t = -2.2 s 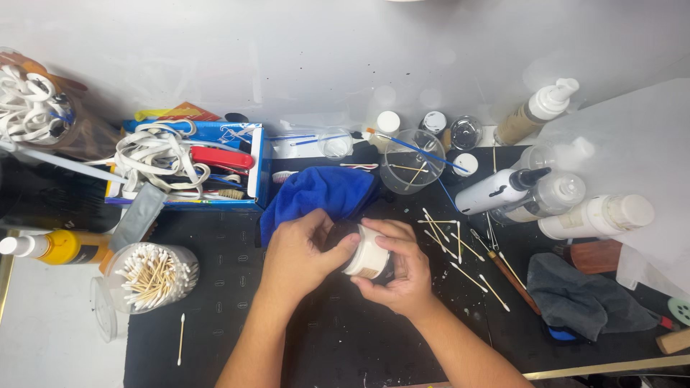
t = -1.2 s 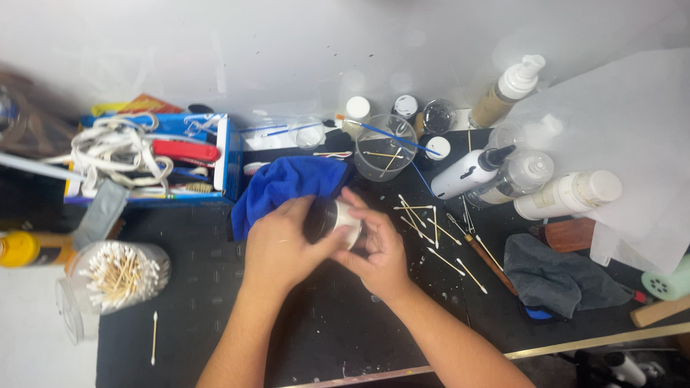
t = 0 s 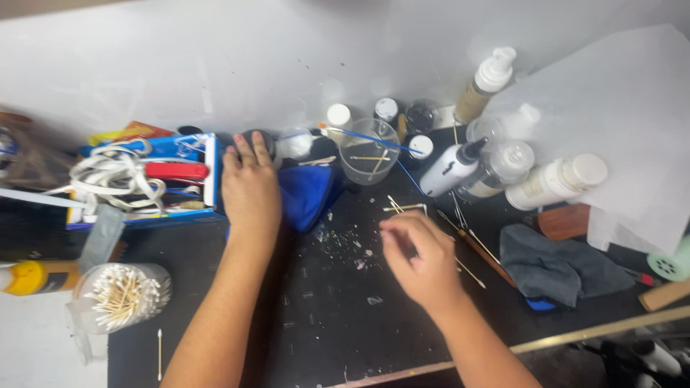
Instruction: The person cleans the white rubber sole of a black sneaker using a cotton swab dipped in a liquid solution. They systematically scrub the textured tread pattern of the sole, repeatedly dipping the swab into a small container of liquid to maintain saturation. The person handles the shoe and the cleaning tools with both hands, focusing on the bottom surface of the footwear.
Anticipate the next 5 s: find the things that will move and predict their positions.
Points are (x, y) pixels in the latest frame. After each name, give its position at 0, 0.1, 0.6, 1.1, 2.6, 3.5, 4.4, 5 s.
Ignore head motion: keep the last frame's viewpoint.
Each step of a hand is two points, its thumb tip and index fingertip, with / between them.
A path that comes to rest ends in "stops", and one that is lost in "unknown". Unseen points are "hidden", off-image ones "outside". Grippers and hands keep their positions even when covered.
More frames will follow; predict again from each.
black sneaker with white stripes and sole: hidden hidden hidden outside (317, 298) (306, 316) stops
clear plastic bottle: (487, 178) (487, 178) (487, 178) (487, 178) (485, 171) (398, 231) (372, 196) (372, 195)
translucent pump cap with flip lid and tube: (514, 160) (514, 160) (514, 160) (514, 160) (511, 153) (419, 223) (375, 184) (374, 183)
small clear plastic cup: (294, 144) (294, 144) (294, 144) (294, 144) (294, 144) (294, 144) (294, 137) (317, 200)
wooden cotton swab: (403, 227) (403, 227) (391, 215) (404, 220) (545, 136) (466, 234) (411, 200) (411, 197)
left hand: (266, 166)/(251, 134) (260, 167)/(256, 131) (250, 96)/(223, 61) outside (292, 347)/(263, 295) (268, 273)/(255, 240) (293, 161)/(277, 127) (315, 228)/(307, 211)
right hand: (387, 235)/(388, 226) (407, 234)/(409, 223) (401, 222)/(404, 218) (413, 223)/(413, 218) (498, 172)/(552, 133) (395, 249)/(455, 235) (355, 211)/(399, 200) (352, 212)/(397, 199)

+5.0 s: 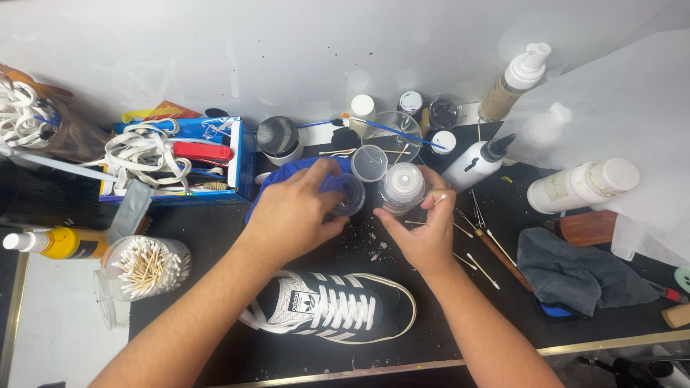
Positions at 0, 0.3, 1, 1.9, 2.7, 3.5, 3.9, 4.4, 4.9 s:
clear plastic bottle: (400, 194) (397, 194) (397, 194) (397, 194) (406, 198) (408, 213) (406, 214) (396, 206) (400, 197)
translucent pump cap with flip lid and tube: (403, 182) (403, 182) (403, 182) (403, 182) (405, 185) (400, 190) (394, 194) (334, 197) (287, 227)
small clear plastic cup: (345, 195) (344, 200) (365, 237) (350, 232) (356, 232) stops
wooden cotton swab: (440, 199) (447, 240) (409, 252) (363, 226) (438, 202) (445, 201) (437, 203) (426, 220) (385, 235)
left hand: (341, 222)/(334, 205) (344, 228)/(333, 213) (365, 255)/(363, 238) (313, 135)/(311, 121) (397, 210)/(420, 168) (402, 213)/(409, 162) (410, 208)/(394, 167) (356, 209)/(339, 171) (306, 238)/(288, 208)
right hand: (378, 210)/(425, 200) (387, 226)/(428, 224) (358, 254)/(395, 240) (353, 255)/(373, 236) (387, 214)/(424, 208) (379, 228)/(424, 200) (380, 223)/(423, 200) (394, 223)/(422, 210) (394, 220)/(393, 227)

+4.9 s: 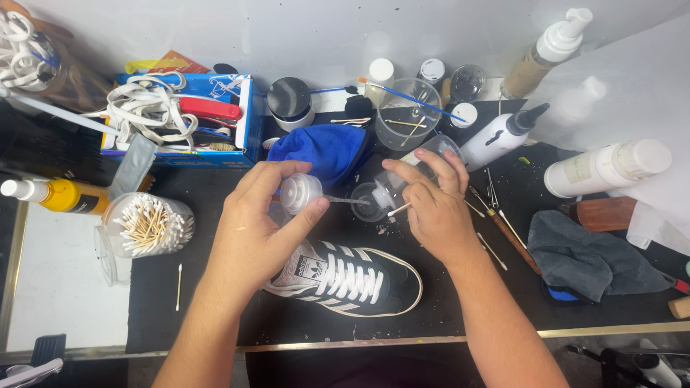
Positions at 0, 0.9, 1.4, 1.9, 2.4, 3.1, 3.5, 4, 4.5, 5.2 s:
clear plastic bottle: (418, 170) (408, 171) (400, 173) (398, 175) (405, 177) (407, 187) (409, 212) (461, 243) (500, 247) (548, 173)
translucent pump cap with flip lid and tube: (302, 193) (301, 197) (300, 200) (301, 203) (296, 204) (280, 186) (374, 209) (418, 231) (507, 218) (584, 159)
wooden cotton swab: (400, 209) (385, 229) (376, 236) (375, 241) (383, 230) (417, 212) (430, 248) (469, 302) (562, 273) (586, 195)
left hand: (323, 204)/(305, 172) (325, 206)/(307, 173) (323, 208)/(306, 177) (326, 212)/(308, 178) (322, 210)/(304, 179) (307, 192)/(280, 154) (401, 236)/(378, 182) (436, 259)/(416, 209) (484, 303)/(477, 256) (271, 267)/(259, 245)
right hand: (410, 194)/(410, 201) (388, 204)/(398, 213) (384, 205)/(395, 218) (392, 196)/(395, 220) (391, 205)/(403, 218) (403, 210)/(421, 202) (393, 234)/(435, 224) (422, 261)/(472, 269) (481, 262)/(537, 255) (524, 184)/(570, 200)

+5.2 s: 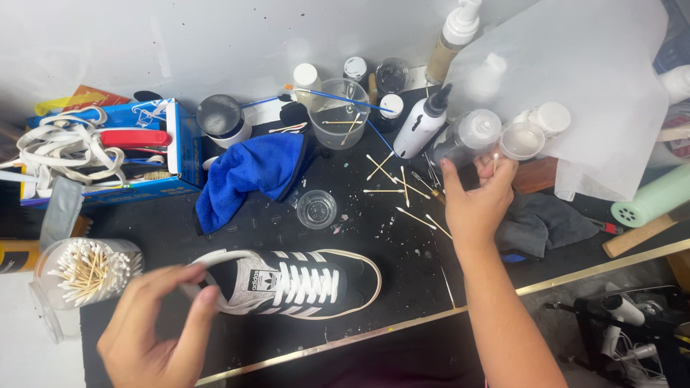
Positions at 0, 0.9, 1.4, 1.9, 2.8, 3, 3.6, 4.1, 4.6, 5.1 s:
black sneaker with white stripes and sole: (286, 283) (264, 301) (243, 301) (245, 287) (225, 290) stops
wooden cotton swab: (496, 162) (333, 213) (315, 214) (363, 235) (314, 245) (309, 243) (329, 246) (313, 205) (327, 233) (312, 253)
left hand: (208, 289)/(191, 269) (253, 325)/(214, 334) (211, 295)/(184, 281) (269, 284)/(261, 228) (266, 265)/(242, 223) (286, 320)/(242, 222) (281, 314)/(247, 221) stops
right hand: (445, 162)/(484, 169) (338, 220)/(342, 211) (314, 215)/(317, 210) (364, 238)/(368, 234) (309, 247)/(320, 245) (303, 245)/(313, 242) (324, 248)/(334, 246) (316, 209)/(315, 202) (315, 239)/(311, 230) (309, 257)/(305, 246)

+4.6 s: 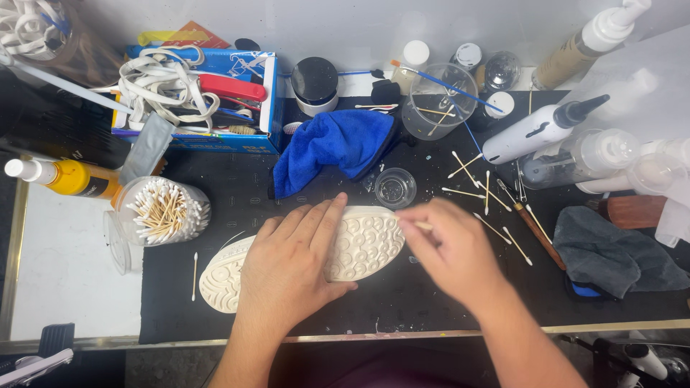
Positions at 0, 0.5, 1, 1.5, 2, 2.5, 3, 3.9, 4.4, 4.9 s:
wooden cotton swab: (417, 223) (395, 240) (395, 239) (400, 241) (395, 228) (390, 217) (407, 191) (398, 212) (398, 226) (396, 225)
right hand: (403, 226)/(400, 216) (390, 243)/(389, 232) (389, 241)/(389, 236) (394, 241)/(394, 236) (395, 235)/(396, 225) (395, 223)/(394, 212) (413, 195)/(407, 184) (405, 219)/(397, 209) (401, 227)/(397, 219) (396, 224)/(395, 219)

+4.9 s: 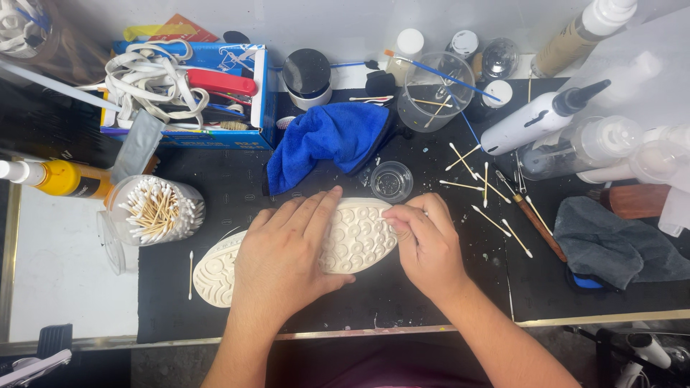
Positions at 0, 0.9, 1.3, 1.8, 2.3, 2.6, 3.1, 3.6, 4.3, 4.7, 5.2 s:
wooden cotton swab: (391, 219) (392, 219) (405, 212) (394, 215) (404, 223) (393, 230) (393, 226) (405, 227) (405, 240) (408, 232) (423, 214)
right hand: (391, 218)/(390, 213) (396, 216)/(389, 214) (395, 216)/(389, 212) (392, 216)/(387, 213) (400, 221)/(405, 211) (401, 230)/(396, 225) (403, 226)/(395, 221) (396, 225)/(402, 222) (394, 235)/(404, 238) (396, 232)/(407, 235) (415, 216)/(427, 216)

